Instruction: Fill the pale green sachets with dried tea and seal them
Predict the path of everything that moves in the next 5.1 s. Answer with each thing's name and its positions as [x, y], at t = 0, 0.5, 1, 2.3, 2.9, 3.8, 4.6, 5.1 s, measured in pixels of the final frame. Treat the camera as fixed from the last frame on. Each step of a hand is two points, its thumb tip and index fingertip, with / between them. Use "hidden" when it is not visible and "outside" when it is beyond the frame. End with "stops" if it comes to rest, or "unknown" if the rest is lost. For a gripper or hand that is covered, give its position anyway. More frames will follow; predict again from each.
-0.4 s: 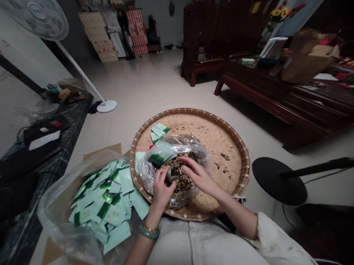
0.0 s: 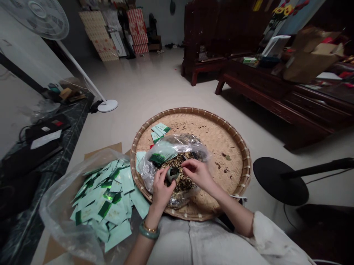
pale green sachet: [171, 177] [170, 177] hidden [167, 174] [175, 181] [177, 178] [177, 184] [174, 179]
right hand: [185, 168]/[180, 167] [178, 167]/[174, 167] [173, 181]/[170, 179] [172, 171]/[168, 165] [180, 174]/[180, 175] [177, 176]/[181, 175] [179, 173]/[182, 175] [193, 166]/[192, 153]

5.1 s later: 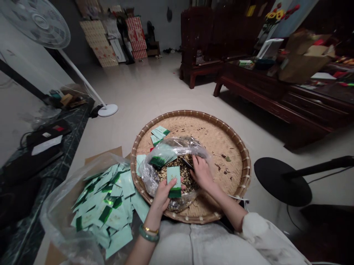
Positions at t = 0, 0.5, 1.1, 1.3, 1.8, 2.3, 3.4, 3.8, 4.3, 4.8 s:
pale green sachet: [174, 182] [172, 183] [175, 186] [176, 185] [175, 184] [177, 185] [170, 182] [175, 185] [165, 180] hidden
black handheld heat sealer: [194, 167] [193, 167] [190, 175] [191, 175] [193, 172] [193, 169] [194, 166] [192, 164] [195, 164] [195, 164]
left hand: [178, 179]/[179, 177] [176, 179]/[178, 178] [180, 181]/[182, 183] [175, 177]/[180, 182] [174, 177]/[177, 183] [176, 177]/[180, 183] [169, 176]/[173, 179] [174, 178]/[178, 184] [156, 178]/[163, 177] [157, 162]/[160, 160]
right hand: [193, 168]/[192, 155] [192, 169]/[192, 156] [187, 181]/[183, 172] [188, 178]/[185, 176] [189, 177]/[187, 169] [188, 170]/[185, 170] [190, 166]/[191, 167] [187, 165]/[185, 159] [183, 162]/[180, 170] [185, 162]/[180, 171]

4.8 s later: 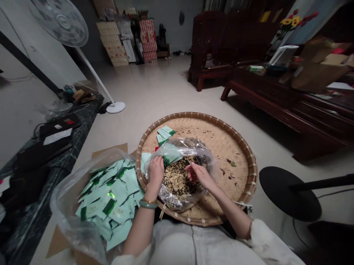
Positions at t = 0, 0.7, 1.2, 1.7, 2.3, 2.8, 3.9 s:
pale green sachet: hidden [167, 157] [166, 160] [184, 179] [184, 184] stops
left hand: [163, 160]/[165, 159] [165, 161]/[163, 160] [164, 163]/[165, 163] [182, 181]/[180, 173] [184, 182]/[181, 181] [181, 180]/[180, 177] [181, 187]/[184, 174]
right hand: [191, 163]/[185, 171] [189, 168]/[185, 175] [189, 168]/[185, 170] [188, 171]/[184, 166] [189, 175]/[183, 169] [188, 173]/[188, 176] [186, 176]/[184, 186]

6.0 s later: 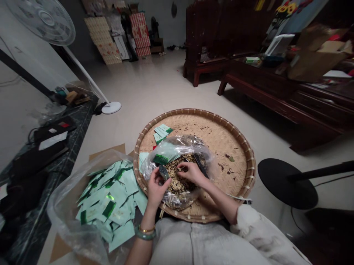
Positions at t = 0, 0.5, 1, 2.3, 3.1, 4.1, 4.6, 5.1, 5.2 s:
pale green sachet: [163, 173] [174, 174] [173, 175] [175, 175] [176, 174] [180, 174] [182, 176] [180, 182] [180, 182]
left hand: [170, 178]/[161, 168] [179, 177]/[174, 167] [178, 178]/[172, 167] [178, 178]/[174, 165] [178, 179]/[175, 165] [176, 173]/[176, 174] stops
right hand: [179, 173]/[176, 169] [180, 168]/[177, 162] [179, 172]/[173, 165] [182, 173]/[178, 172] [180, 171]/[177, 167] [186, 172]/[184, 170] [184, 173]/[185, 176] [184, 177]/[188, 182] [184, 179]/[190, 183]

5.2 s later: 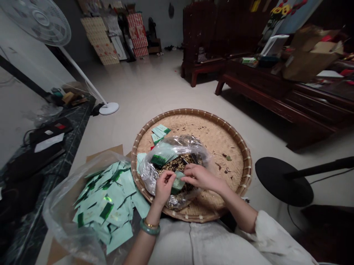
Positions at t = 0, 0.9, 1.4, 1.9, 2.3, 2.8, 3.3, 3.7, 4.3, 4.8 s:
pale green sachet: [178, 183] [174, 181] [173, 177] [170, 176] [174, 178] [176, 180] stops
black handheld heat sealer: [197, 161] [197, 161] [193, 166] [192, 166] [193, 169] [190, 169] stops
left hand: [176, 174]/[175, 176] [171, 172]/[170, 175] [180, 178]/[177, 175] [178, 178]/[174, 173] [181, 183]/[176, 175] [173, 174]/[177, 176] stops
right hand: [181, 179]/[187, 183] [177, 173]/[176, 170] [191, 168]/[191, 156] [192, 169]/[192, 156] [191, 173]/[186, 163] [186, 170]/[182, 165] [189, 168]/[184, 165] [185, 172]/[182, 167] stops

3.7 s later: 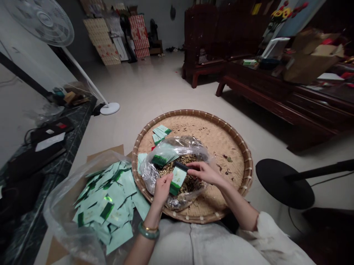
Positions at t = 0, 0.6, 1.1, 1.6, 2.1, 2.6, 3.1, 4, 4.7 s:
pale green sachet: [177, 180] [177, 181] [177, 181] [176, 178] [177, 180] [138, 175] hidden hidden hidden
pale green sachet: hidden hidden hidden hidden hidden hidden [164, 155] [176, 175] [175, 179]
black handheld heat sealer: [193, 171] [193, 170] [193, 172] [195, 167] [194, 165] [204, 179] stops
left hand: [173, 174]/[176, 181] [173, 174]/[175, 181] [174, 174]/[176, 181] [171, 174]/[174, 181] [172, 176]/[175, 183] [135, 180]/[145, 169] [161, 159]/[162, 158] [174, 178]/[171, 171] [175, 179]/[173, 170]
right hand: [186, 172]/[183, 168] [187, 171]/[184, 167] [188, 172]/[185, 168] [189, 167]/[188, 164] [190, 163]/[188, 158] [186, 162]/[182, 165] [179, 177]/[178, 180] [181, 171]/[179, 160] [183, 171]/[180, 160]

